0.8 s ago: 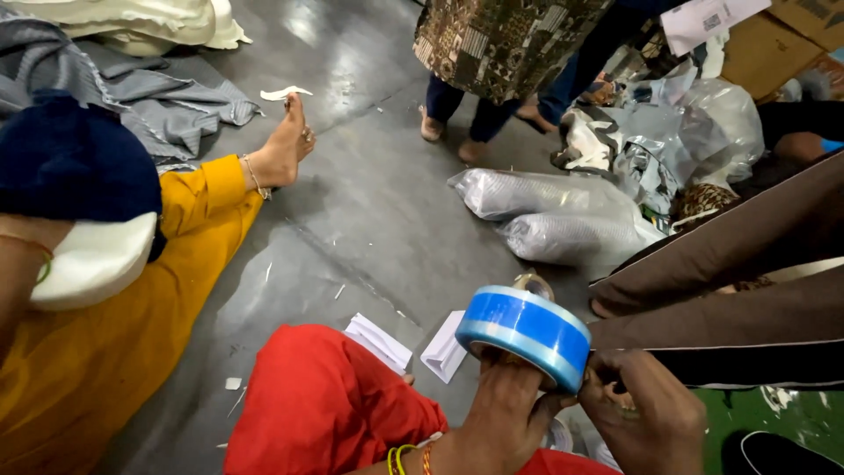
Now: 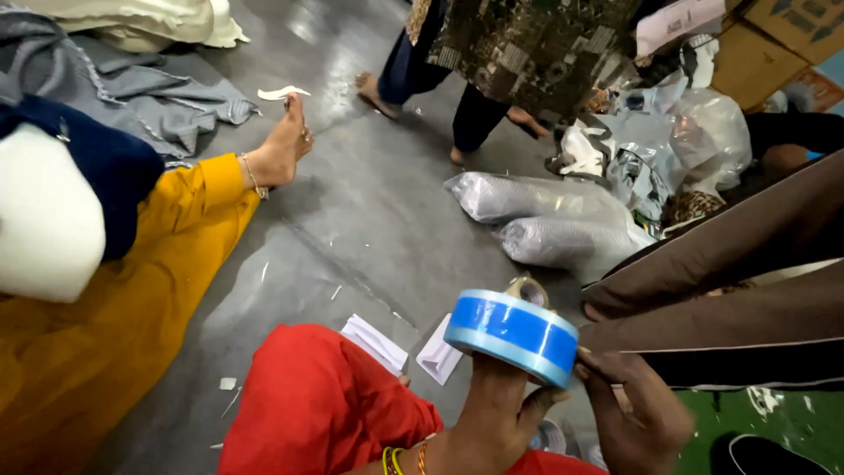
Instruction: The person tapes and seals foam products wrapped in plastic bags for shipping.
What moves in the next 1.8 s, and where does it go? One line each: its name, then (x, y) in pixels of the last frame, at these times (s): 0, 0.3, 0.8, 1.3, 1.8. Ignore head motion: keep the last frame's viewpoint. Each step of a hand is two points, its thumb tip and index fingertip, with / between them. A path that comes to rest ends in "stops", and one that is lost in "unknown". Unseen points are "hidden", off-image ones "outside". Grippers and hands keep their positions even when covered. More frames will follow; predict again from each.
blue tape roll: (512, 336) (509, 335) (502, 341) (491, 323) (492, 325)
left hand: (562, 399)/(556, 351) (555, 397)/(548, 355) (550, 395)/(552, 357) (538, 380)/(527, 353) (539, 398)/(540, 371)
right hand: (581, 364)/(591, 352) (567, 365)/(584, 361) (571, 357)/(587, 348) (558, 356)/(566, 340) (558, 343)/(567, 336)

